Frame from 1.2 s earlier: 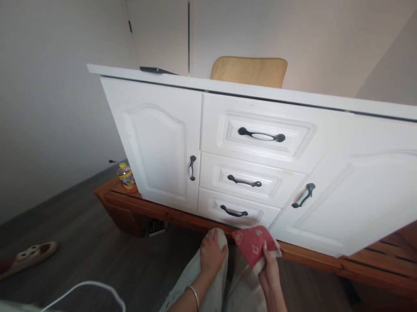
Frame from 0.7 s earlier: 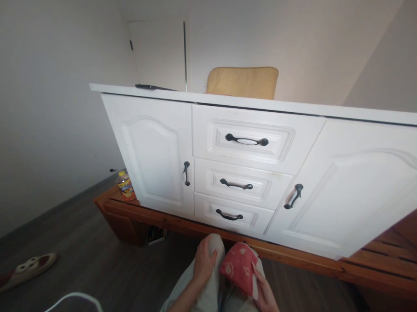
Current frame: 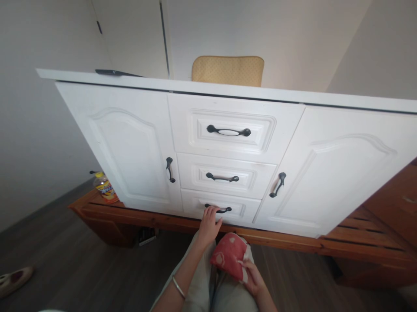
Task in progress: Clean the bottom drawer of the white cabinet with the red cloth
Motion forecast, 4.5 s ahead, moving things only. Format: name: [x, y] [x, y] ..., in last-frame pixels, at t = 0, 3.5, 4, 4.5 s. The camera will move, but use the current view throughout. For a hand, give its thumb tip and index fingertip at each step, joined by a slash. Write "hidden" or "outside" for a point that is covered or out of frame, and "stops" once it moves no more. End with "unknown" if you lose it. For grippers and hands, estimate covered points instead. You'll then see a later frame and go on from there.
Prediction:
red patterned cloth: [231, 255] [210, 212] [222, 222] [235, 234]
white drawer with black handle: [219, 209] [215, 267] stops
left hand: [219, 217]/[221, 210] [207, 275]/[221, 286] stops
right hand: [239, 263]/[238, 255] [215, 217]/[211, 217] unknown

